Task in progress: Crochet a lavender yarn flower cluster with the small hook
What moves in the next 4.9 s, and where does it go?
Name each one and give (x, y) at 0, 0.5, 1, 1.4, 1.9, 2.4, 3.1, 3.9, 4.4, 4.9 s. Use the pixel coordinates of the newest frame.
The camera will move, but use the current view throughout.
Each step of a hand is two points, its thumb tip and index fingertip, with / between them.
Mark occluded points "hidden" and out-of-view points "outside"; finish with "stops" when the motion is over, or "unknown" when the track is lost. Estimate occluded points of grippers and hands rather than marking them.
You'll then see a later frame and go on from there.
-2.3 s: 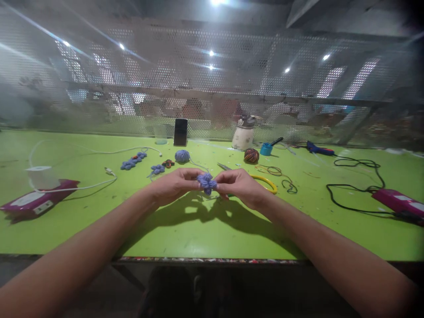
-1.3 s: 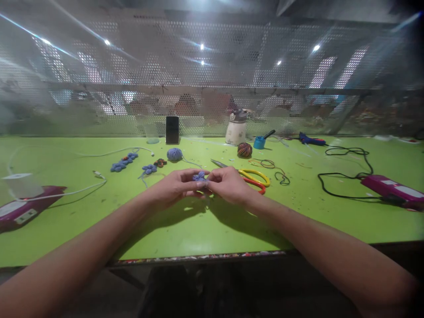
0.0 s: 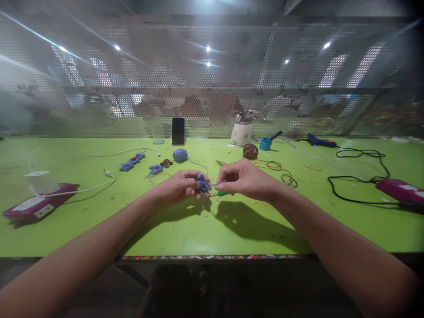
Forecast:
lavender crocheted flower: (203, 184) (197, 175) (204, 179) (203, 178) (210, 191) (208, 200) (199, 183) (202, 189) (201, 184) (199, 184)
left hand: (204, 187)/(209, 182) (201, 185)/(207, 177) (207, 190)/(210, 174) (206, 187)/(209, 180) (212, 184)/(213, 178) (212, 196)/(214, 195) (201, 178)/(197, 181) (205, 178)/(200, 179) (203, 175)/(197, 177) (202, 174)/(198, 177)
right hand: (216, 189)/(219, 191) (210, 192)/(216, 194) (211, 189)/(213, 194) (210, 187)/(214, 194) (210, 176)/(216, 180) (203, 188)/(206, 182) (209, 182)/(209, 178) (205, 193)/(205, 192) (198, 194)/(201, 194) (201, 194)/(209, 199)

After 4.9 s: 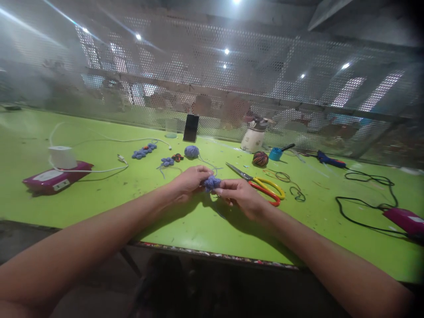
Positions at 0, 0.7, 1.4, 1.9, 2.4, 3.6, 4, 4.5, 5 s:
lavender crocheted flower: (212, 183) (212, 186) (221, 181) (222, 183) (217, 177) (216, 184) stops
left hand: (215, 173)/(211, 176) (215, 174)/(211, 175) (221, 184)/(219, 168) (219, 189)/(219, 170) (217, 185)/(218, 166) (215, 187)/(221, 176) (217, 182)/(220, 176) (216, 186)/(221, 175) (214, 187)/(220, 177)
right hand: (214, 192)/(221, 198) (214, 182)/(218, 193) (221, 174)/(227, 187) (224, 174)/(227, 187) (225, 178)/(223, 183) (223, 186)/(221, 188) (225, 183)/(219, 179) (223, 183)/(216, 186) (220, 184)/(216, 178)

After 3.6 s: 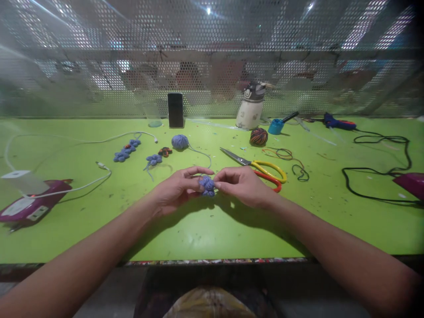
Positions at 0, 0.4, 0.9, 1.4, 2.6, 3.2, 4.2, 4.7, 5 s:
lavender crocheted flower: (207, 185) (208, 185) (207, 183) (207, 185) (206, 185) (206, 186) (215, 195) (213, 190) (212, 190)
left hand: (207, 190)/(213, 174) (208, 183)/(212, 174) (208, 189)/(213, 174) (205, 191)/(211, 176) (205, 189)/(210, 176) (201, 188)/(207, 176) (210, 199)/(213, 181) (208, 192)/(213, 189) (209, 191)/(216, 169)
right hand: (215, 186)/(214, 188) (217, 184)/(210, 180) (214, 186)/(208, 187) (212, 186)/(206, 179) (215, 187)/(209, 190) (218, 180)/(213, 173) (218, 178)/(219, 184) stops

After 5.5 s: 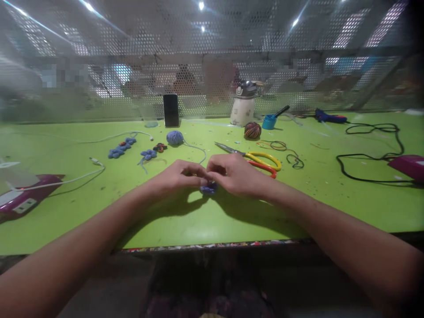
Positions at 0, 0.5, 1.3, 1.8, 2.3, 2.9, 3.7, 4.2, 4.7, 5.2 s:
lavender crocheted flower: (209, 188) (207, 190) (198, 191) (202, 187) (203, 185) (203, 189) (205, 189) (204, 184) stops
left hand: (208, 184)/(211, 183) (209, 174)/(210, 185) (209, 178)/(203, 189) (209, 172)/(205, 185) (207, 168)/(202, 180) (211, 181)/(211, 190) (210, 173)/(204, 189) (206, 168)/(205, 182) (208, 179)/(208, 176) (204, 177)/(206, 177)
right hand: (211, 175)/(211, 179) (206, 166)/(202, 155) (202, 176)/(193, 178) (209, 166)/(206, 167) (212, 167)/(209, 171) (208, 170)/(201, 170) (209, 170)/(205, 175) (211, 162)/(212, 169) (210, 168)/(208, 172) (211, 178)/(208, 179)

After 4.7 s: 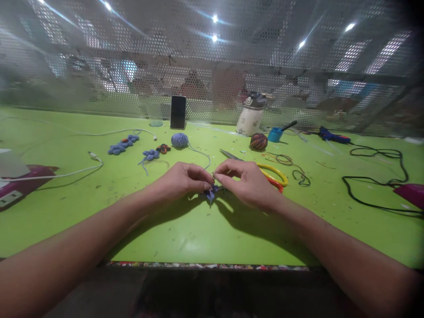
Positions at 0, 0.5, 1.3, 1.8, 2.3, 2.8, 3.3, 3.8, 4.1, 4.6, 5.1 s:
left hand: (213, 188)/(213, 185) (208, 185)/(211, 185) (209, 179)/(207, 187) (202, 186)/(201, 193) (198, 196)/(197, 207) (211, 198)/(199, 197) (220, 190)/(209, 188) (217, 192)/(212, 193) (219, 194)/(213, 194) (216, 188)/(209, 184) (214, 187)/(210, 182)
right hand: (217, 177)/(214, 182) (215, 187)/(212, 188) (215, 186)/(208, 187) (232, 187)/(229, 193) (242, 188)/(239, 193) (232, 185)/(228, 191) (220, 187)/(217, 190) (221, 181)/(218, 186) (218, 171)/(215, 171) (219, 188)/(212, 192) (216, 181)/(214, 185)

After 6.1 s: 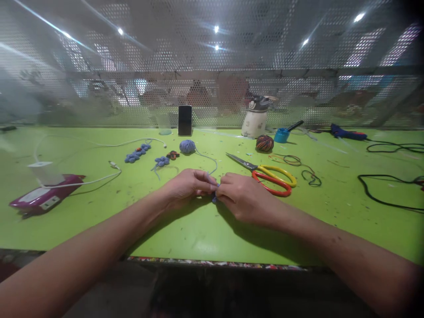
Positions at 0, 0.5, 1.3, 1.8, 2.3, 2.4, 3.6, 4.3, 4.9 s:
lavender crocheted flower: (215, 196) (218, 196) (218, 193) (220, 188) (222, 190) (220, 190) (221, 180) (221, 181) (218, 183)
left hand: (219, 191)/(216, 185) (212, 189)/(219, 191) (215, 188)/(218, 187) (211, 189)/(209, 188) (220, 193)/(219, 181) (217, 196)/(218, 190) (216, 181)/(216, 170) (219, 187)/(213, 189) (221, 188)/(216, 191)
right hand: (221, 196)/(219, 203) (225, 189)/(218, 189) (226, 186)/(221, 188) (235, 186)/(233, 188) (235, 186)/(232, 188) (233, 187)/(230, 189) (224, 181)/(215, 175) (222, 183)/(221, 179) (218, 183)/(218, 184)

